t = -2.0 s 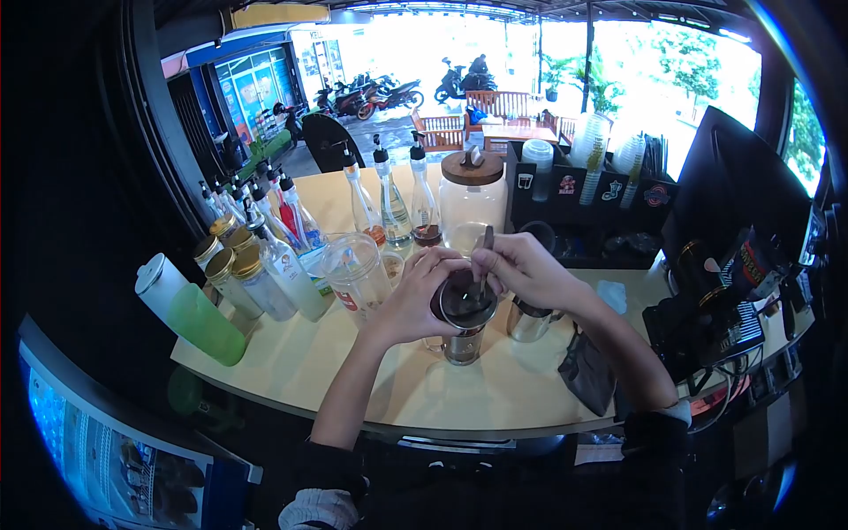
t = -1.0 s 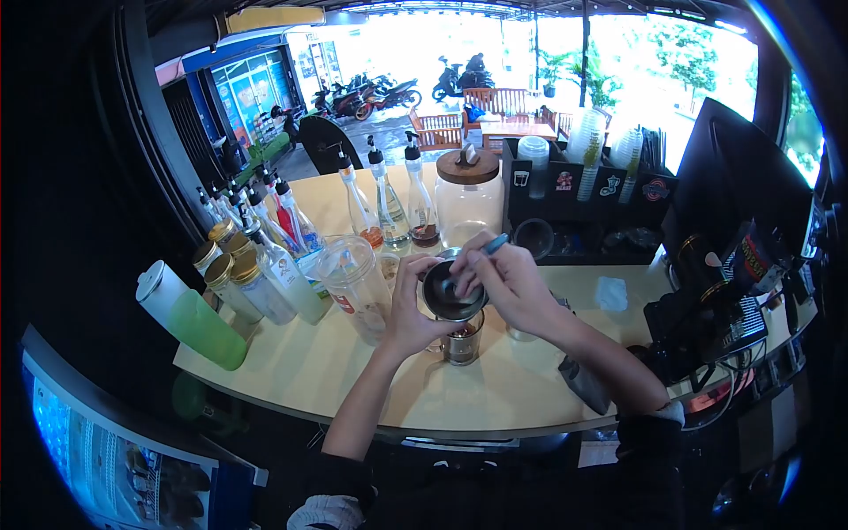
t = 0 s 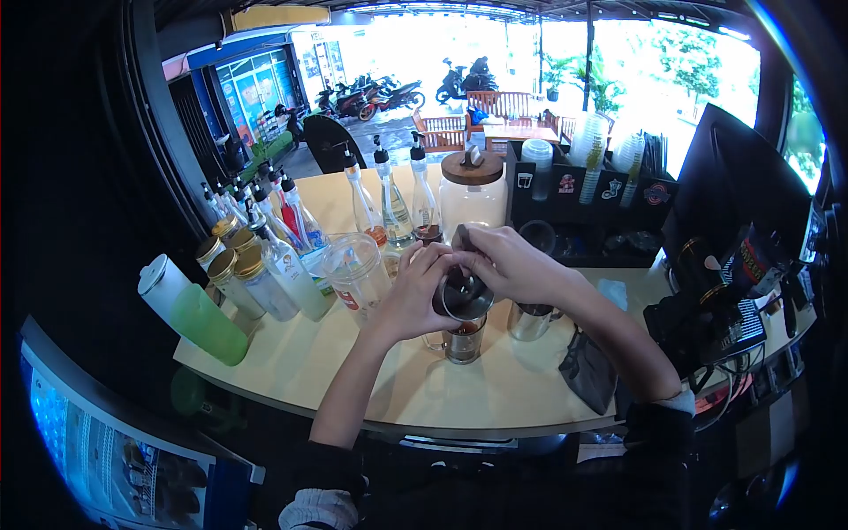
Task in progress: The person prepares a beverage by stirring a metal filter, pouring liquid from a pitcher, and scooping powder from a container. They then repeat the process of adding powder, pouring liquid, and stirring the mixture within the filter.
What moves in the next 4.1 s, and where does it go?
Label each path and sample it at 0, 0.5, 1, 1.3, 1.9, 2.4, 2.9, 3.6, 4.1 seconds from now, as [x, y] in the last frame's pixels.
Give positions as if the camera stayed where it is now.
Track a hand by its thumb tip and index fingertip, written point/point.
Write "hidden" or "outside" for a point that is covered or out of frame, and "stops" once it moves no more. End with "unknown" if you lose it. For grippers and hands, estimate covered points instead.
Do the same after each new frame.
metal coffee drip filter: [465, 294] [461, 294] [449, 279] [449, 279] [460, 296] [463, 302] stops
metal spoon: [465, 256] [478, 260] [547, 267] [516, 320] [500, 345] [497, 357] stops
small steel pitcher: [530, 319] [530, 319] [530, 319] [530, 319] [530, 319] [530, 319] [525, 307] [468, 234] [441, 231]
left hand: [462, 320]/[458, 258] [461, 323]/[458, 260] [460, 303]/[438, 249] [461, 300]/[438, 249] [473, 316]/[446, 267] [469, 328]/[443, 266] [454, 333]/[448, 284] [456, 334]/[454, 294] [457, 334]/[454, 293]
right hand: [457, 251]/[466, 248] [474, 253]/[475, 265] [567, 254]/[552, 260] [514, 321]/[506, 318] [495, 375]/[492, 351] [518, 357]/[517, 334] [557, 304]/[556, 312] [540, 234]/[556, 242] [515, 232]/[537, 235]

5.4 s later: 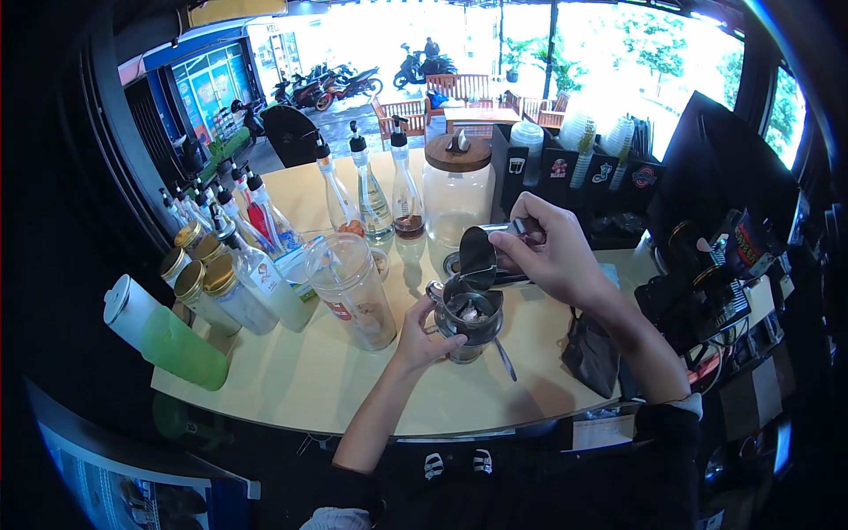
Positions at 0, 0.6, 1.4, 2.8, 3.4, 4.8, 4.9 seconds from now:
metal coffee drip filter: [469, 309] [469, 306] [470, 305] [476, 305] [476, 303] [419, 345] [419, 345]
small steel pitcher: [493, 257] [514, 273] [502, 252] [534, 269] [527, 297] [497, 325] [497, 325]
left hand: [464, 337]/[455, 292] [465, 340]/[454, 288] [464, 336]/[454, 290] [463, 337]/[454, 292] [464, 337]/[453, 288] [391, 328]/[352, 276] [394, 328]/[351, 274]
right hand: [495, 235]/[520, 229] [520, 253]/[547, 248] [507, 227]/[525, 222] [554, 238]/[565, 248] [552, 280]/[559, 290] [344, 315]/[345, 310] [355, 324]/[355, 322]

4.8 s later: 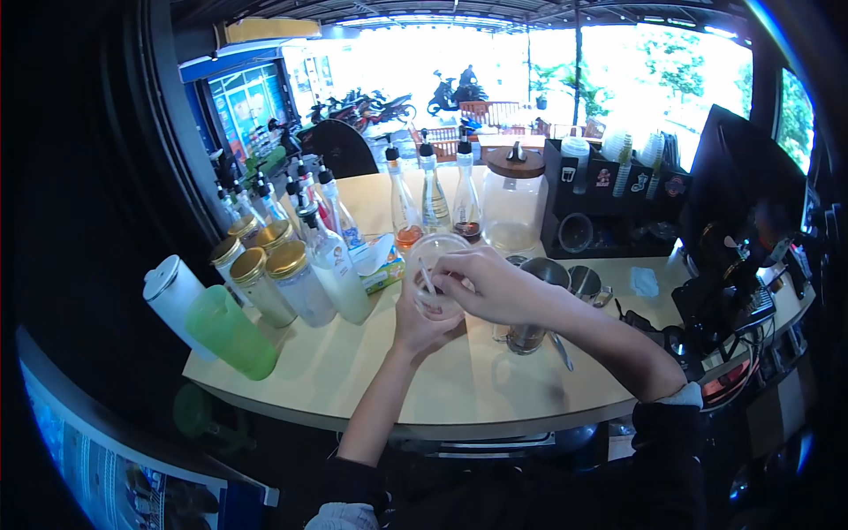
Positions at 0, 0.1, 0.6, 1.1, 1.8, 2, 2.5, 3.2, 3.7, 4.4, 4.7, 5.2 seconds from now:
clear plastic powder container: [439, 276] [436, 285] [445, 306] [447, 305] [442, 291] [443, 288] [443, 286] [445, 284] [441, 274] [442, 286] stops
white plastic spoon: [428, 281] [429, 292] hidden hidden [442, 306] [444, 302] [450, 297] [454, 279] [545, 241] [574, 254] stops
right hand: [443, 278]/[439, 278] [454, 286]/[450, 287] [442, 331]/[439, 317] [447, 329]/[436, 302] [474, 300]/[464, 297] [480, 290]/[469, 291] [484, 282]/[477, 281] [496, 267]/[490, 265] [584, 241]/[578, 239] [604, 265]/[601, 258] stops

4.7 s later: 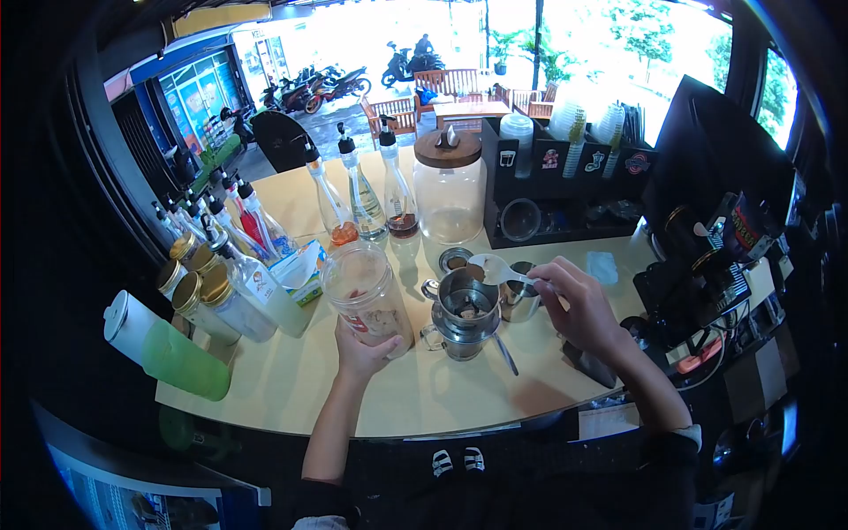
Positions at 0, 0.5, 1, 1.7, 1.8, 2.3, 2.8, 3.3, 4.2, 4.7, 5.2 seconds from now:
small steel pitcher: [519, 294] [519, 294] [519, 294] [519, 294] [519, 294] [519, 294] [519, 294] [519, 294] [518, 292] [539, 271] [515, 265]
white plastic spoon: [500, 272] [505, 272] [498, 292] [492, 293] [491, 297] [488, 294] [373, 269] hidden hidden hidden hidden
right hand: [541, 281]/[536, 274] [546, 284]/[541, 277] [541, 305]/[536, 296] [536, 311]/[531, 302] [536, 311]/[530, 303] [534, 308]/[527, 300] [426, 279]/[406, 266] [367, 280]/[349, 274] [544, 293]/[543, 295] [569, 250]/[571, 259] [530, 239]/[547, 238]

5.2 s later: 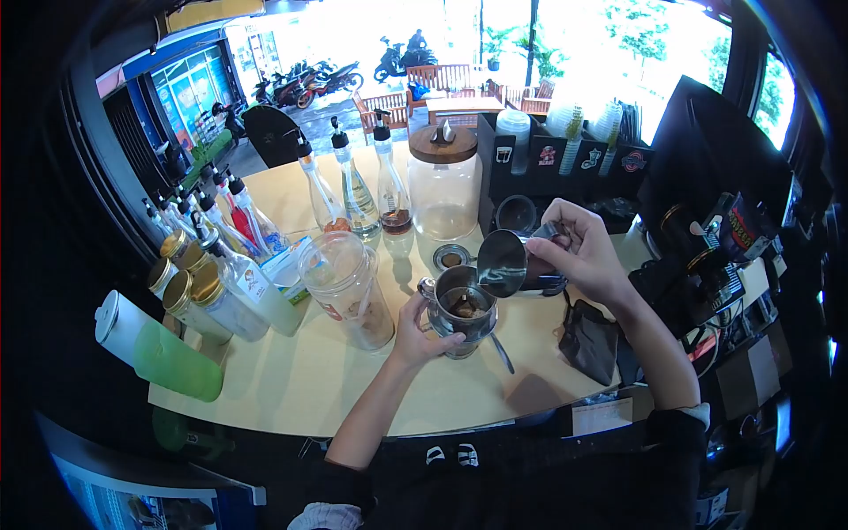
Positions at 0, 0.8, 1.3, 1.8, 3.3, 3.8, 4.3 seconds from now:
small steel pitcher: [514, 264] [498, 260] [499, 260] [508, 259] [531, 280] [534, 285] [531, 264]
right hand: [530, 237]/[547, 237] [511, 236]/[533, 233] [509, 237]/[532, 233] [514, 232]/[537, 230] [549, 256]/[559, 265] [554, 274]/[557, 267] [508, 351]/[504, 349]

